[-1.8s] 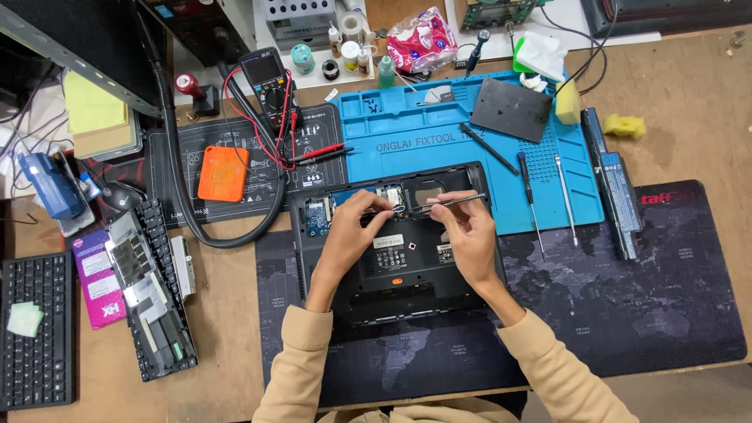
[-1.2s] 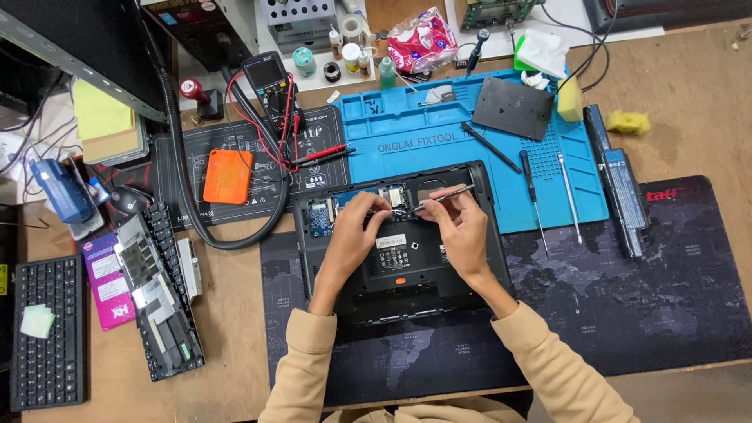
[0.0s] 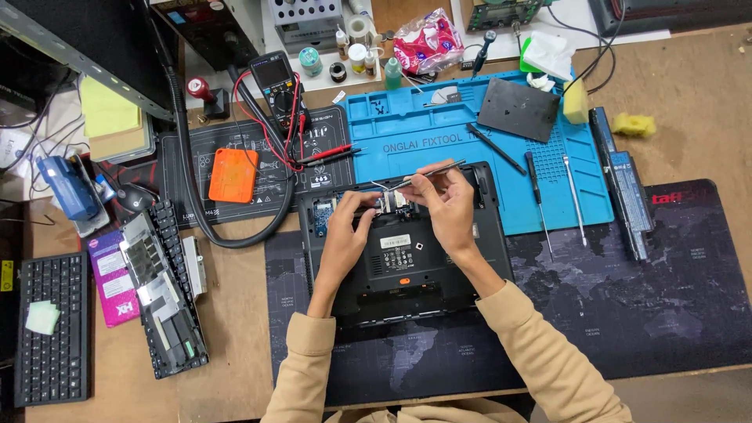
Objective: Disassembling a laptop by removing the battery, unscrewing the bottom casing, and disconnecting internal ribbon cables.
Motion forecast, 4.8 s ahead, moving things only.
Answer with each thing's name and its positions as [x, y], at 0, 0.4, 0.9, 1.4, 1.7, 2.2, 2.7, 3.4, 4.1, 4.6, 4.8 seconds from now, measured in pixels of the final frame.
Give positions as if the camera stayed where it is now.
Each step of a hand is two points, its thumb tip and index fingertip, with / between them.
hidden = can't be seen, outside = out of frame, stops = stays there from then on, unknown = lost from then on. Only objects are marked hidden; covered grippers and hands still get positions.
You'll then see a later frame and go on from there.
metal tweezers: [425, 175] [445, 208] [414, 203] [405, 199] [416, 192] [412, 177] [403, 171] [389, 175] [387, 176] [374, 182] [377, 181]
thin white antenna wire: [381, 188] [372, 209] [372, 211] [372, 211] [372, 212] [372, 211] [372, 213] [384, 216] [378, 218] [358, 216] [359, 217]
left hand: [372, 209]/[383, 194] [355, 211]/[372, 199] [359, 209]/[374, 201] [354, 210]/[370, 201] [356, 210]/[371, 201] [357, 211]/[372, 202] [356, 211]/[371, 203] [354, 211]/[370, 202] [330, 219]/[345, 203] [332, 221]/[343, 209] [331, 220]/[342, 208]
right hand: [416, 176]/[417, 174] [425, 208]/[427, 203] [404, 208]/[402, 203] [391, 207]/[391, 205] [404, 198]/[405, 194] [399, 189]/[402, 184] [388, 185]/[391, 180] [379, 186]/[379, 183] [374, 183]/[376, 179] [365, 191]/[365, 185] [370, 191]/[370, 184]

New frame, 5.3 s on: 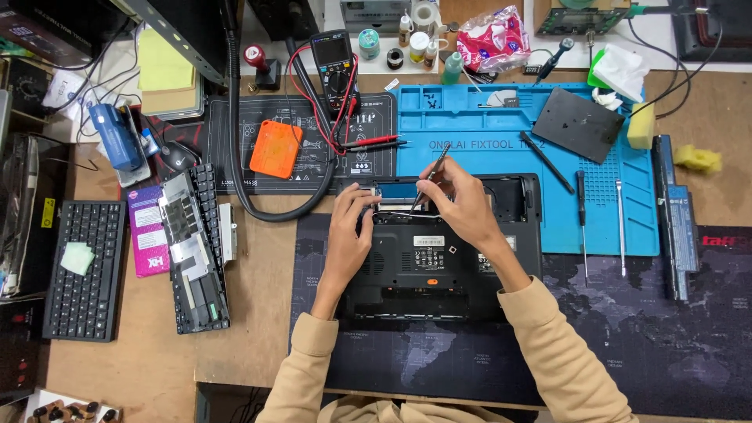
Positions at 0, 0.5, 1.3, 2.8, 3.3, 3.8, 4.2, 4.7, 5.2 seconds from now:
metal tweezers: [430, 176] [418, 177] [414, 176] [418, 178] [418, 178] [412, 181] [406, 185] stops
thin white antenna wire: [409, 214] [410, 216] [394, 243] [383, 248] [394, 234] [313, 220] [312, 216] [301, 218] [307, 215]
left hand: [369, 209]/[382, 199] [368, 210]/[382, 200] [367, 210]/[380, 201] [366, 209]/[380, 203] [377, 215]/[380, 213] [371, 213]/[371, 208] stops
right hand: [421, 183]/[420, 178] [408, 184]/[409, 179] [403, 181]/[405, 177] [407, 180]/[409, 177] [409, 176]/[410, 172] [402, 185]/[404, 177] [398, 188]/[398, 179] stops

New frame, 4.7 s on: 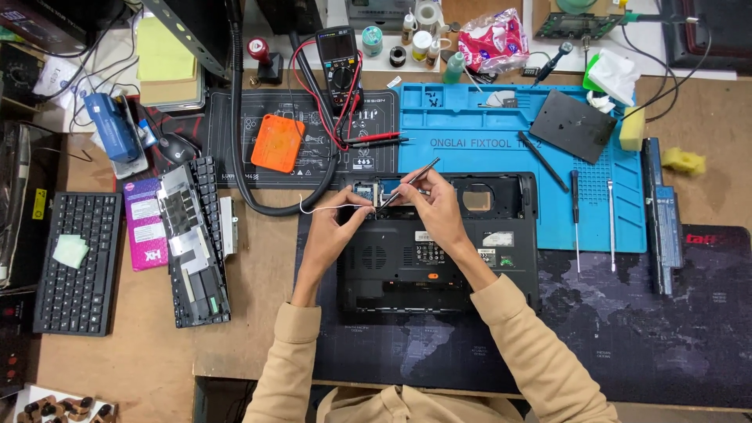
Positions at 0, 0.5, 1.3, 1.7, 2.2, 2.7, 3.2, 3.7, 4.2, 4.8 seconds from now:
metal tweezers: [410, 183] [411, 182] [518, 190] [510, 183] [509, 183] [508, 183] [500, 186] [513, 186] [508, 187] [559, 187]
thin white antenna wire: [329, 208] [331, 205] [498, 186] stops
left hand: [371, 209]/[373, 205] [368, 208]/[371, 205] [404, 206]/[406, 179] [426, 215]/[433, 203] [424, 215]/[429, 207] [422, 214]/[428, 207] [426, 208]/[431, 200] [437, 215]/[442, 205] stops
right hand: [400, 185]/[400, 179] [400, 185]/[400, 178] [505, 187]/[506, 181] [491, 179]/[491, 175] [489, 180]/[489, 176] [490, 179]/[490, 175] [487, 180]/[487, 177] [499, 181]/[499, 178] [489, 183]/[489, 179] [554, 180]/[539, 175]

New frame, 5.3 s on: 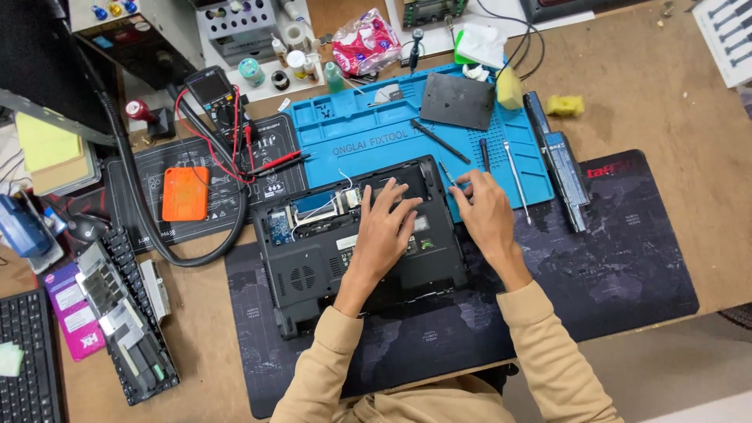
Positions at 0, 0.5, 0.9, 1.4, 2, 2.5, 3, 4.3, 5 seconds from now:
metal tweezers: [451, 181] [467, 185] stops
black-handled screwdriver: [485, 162] [496, 168] [490, 178] [435, 180] [375, 181] [356, 179] [338, 158] [323, 161] [330, 162]
left hand: [414, 213]/[421, 202] [440, 221]/[447, 210] [438, 231]/[446, 217] [364, 212]/[376, 200] [334, 202]/[345, 190] [327, 187]/[338, 174] [351, 173]/[364, 158] [355, 169]/[359, 170] [341, 205]/[340, 172]
right hand: [452, 190]/[459, 184] [493, 183]/[497, 166] [489, 190]/[485, 173] [425, 180]/[449, 159] [385, 183]/[411, 160] [362, 184]/[377, 162] [342, 162]/[347, 148] [341, 155]/[340, 144] [342, 162]/[349, 141]

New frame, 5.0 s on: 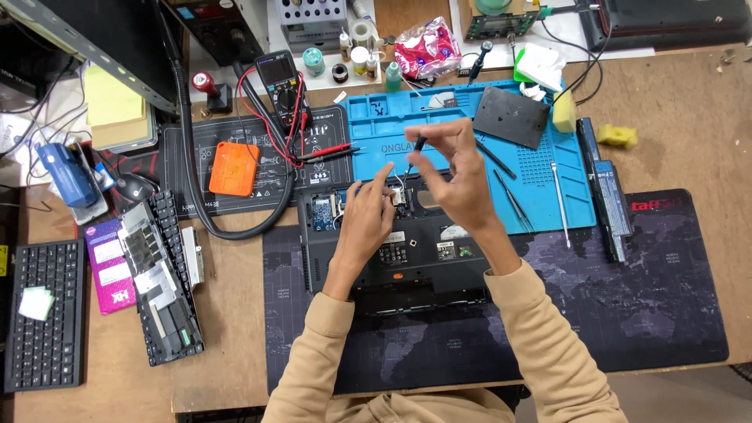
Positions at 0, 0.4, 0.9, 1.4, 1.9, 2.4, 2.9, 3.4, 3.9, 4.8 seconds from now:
black-handled screwdriver: [416, 152] [413, 158] [467, 150] [497, 151] [440, 222] [431, 196] [430, 210] [434, 213] [421, 194] [411, 189]
left hand: [386, 200]/[392, 168] [383, 203]/[391, 165] [395, 200]/[394, 163] [413, 194]/[409, 194] [377, 131]/[372, 134] [369, 104]/[371, 102] [364, 113]/[371, 100] [370, 183]/[376, 177] [369, 183]/[375, 181] [371, 186]/[375, 184]
right hand: [409, 155]/[422, 136] [408, 161]/[418, 144] [482, 138]/[515, 116] [525, 137]/[559, 128] [426, 183]/[422, 169] [423, 190]/[422, 174] [425, 187]/[421, 171] [410, 193]/[406, 185] [410, 201]/[409, 185] [411, 202]/[407, 184]

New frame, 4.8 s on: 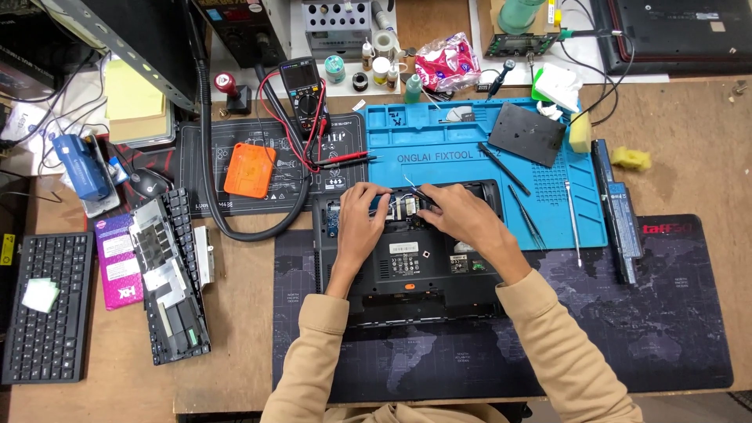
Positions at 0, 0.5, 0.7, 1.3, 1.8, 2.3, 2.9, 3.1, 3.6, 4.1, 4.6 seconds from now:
black-handled screwdriver: [427, 201] [427, 201] [434, 194] [441, 134] [444, 131] [437, 123] [461, 136] [485, 155] [541, 194] [542, 206] [545, 207]
small wireless card with white label: [410, 206] [414, 207] [419, 202] [425, 140] [424, 136] [425, 137] [436, 134] stops
right hand: [425, 214]/[422, 196] [427, 216]/[427, 199] [432, 214]/[434, 197] [426, 149]/[436, 141] [425, 142]/[436, 143] [418, 136]/[438, 135] [443, 137]/[455, 152] [479, 155]/[468, 175] [537, 190]/[536, 184] [538, 208]/[546, 184] [542, 211]/[547, 192]

